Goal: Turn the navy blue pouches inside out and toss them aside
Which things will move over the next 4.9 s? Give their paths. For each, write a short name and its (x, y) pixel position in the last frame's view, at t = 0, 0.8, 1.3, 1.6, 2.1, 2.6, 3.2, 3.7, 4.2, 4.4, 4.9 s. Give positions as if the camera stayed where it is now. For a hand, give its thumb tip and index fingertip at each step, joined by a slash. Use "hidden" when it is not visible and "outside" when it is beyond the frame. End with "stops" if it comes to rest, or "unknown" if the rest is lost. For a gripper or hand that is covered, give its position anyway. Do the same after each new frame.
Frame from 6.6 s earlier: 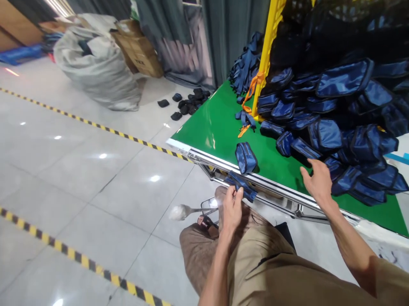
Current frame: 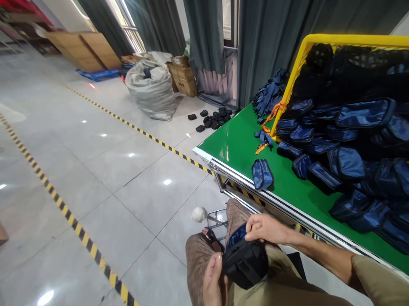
navy blue pouch with black exterior: (245, 259) (251, 262) (248, 251) (218, 122) hidden hidden hidden hidden hidden hidden hidden
navy blue pouch with black exterior: (262, 174) (262, 174) (262, 174) (262, 174) (262, 170) (235, 215) (231, 215) (236, 213) (190, 225) (196, 217) (199, 219)
right hand: (244, 236)/(250, 234) (246, 236)/(250, 232) (249, 223)/(250, 227) (261, 152)/(260, 145) (268, 169)/(267, 176) (254, 222)/(245, 214) (240, 216)/(242, 224) (252, 199)/(257, 204) (185, 253)/(197, 252) (202, 200)/(210, 206) (200, 203)/(209, 206)

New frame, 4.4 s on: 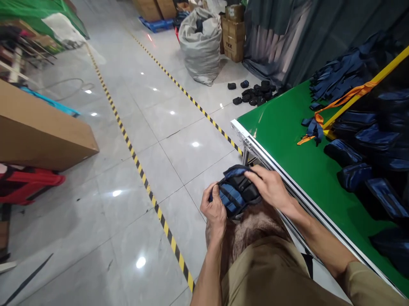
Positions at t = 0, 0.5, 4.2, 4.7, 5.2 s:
navy blue pouch with black exterior: (236, 190) (234, 191) (233, 189) (236, 192) (235, 225)
left hand: (215, 185)/(217, 185) (221, 175)/(225, 184) (225, 182)/(228, 194) unknown
right hand: (245, 176)/(248, 183) (234, 176)/(241, 181) (238, 186)/(241, 193) (235, 186)/(242, 190) (237, 191)/(237, 190)

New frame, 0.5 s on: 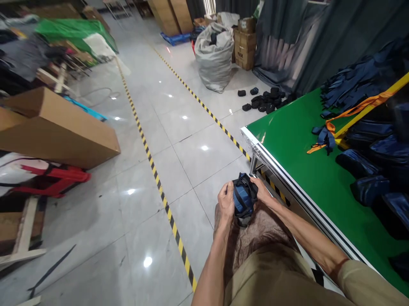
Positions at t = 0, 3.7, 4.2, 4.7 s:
navy blue pouch with black exterior: (243, 197) (242, 194) (244, 197) (245, 229)
left hand: (231, 181)/(234, 189) (235, 187)/(236, 199) unknown
right hand: (244, 182)/(250, 187) (247, 191)/(249, 199) (243, 191)/(250, 195) (247, 197)/(246, 196)

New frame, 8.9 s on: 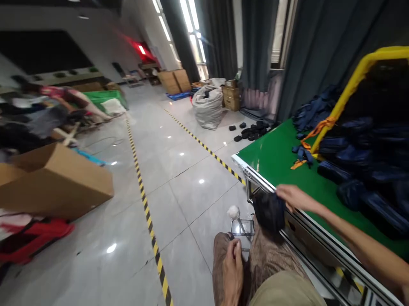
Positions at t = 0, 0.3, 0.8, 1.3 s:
navy blue pouch with black exterior: (269, 211) (273, 118) hidden hidden
navy blue pouch: (350, 194) (350, 194) (351, 185) (302, 203)
left hand: (238, 243)/(241, 242) (250, 251)/(247, 249) (260, 252)/(256, 247) (281, 237)/(280, 239)
right hand: (278, 191)/(275, 194) (314, 172)/(311, 169) (344, 197)/(347, 196) (307, 203)/(315, 211)

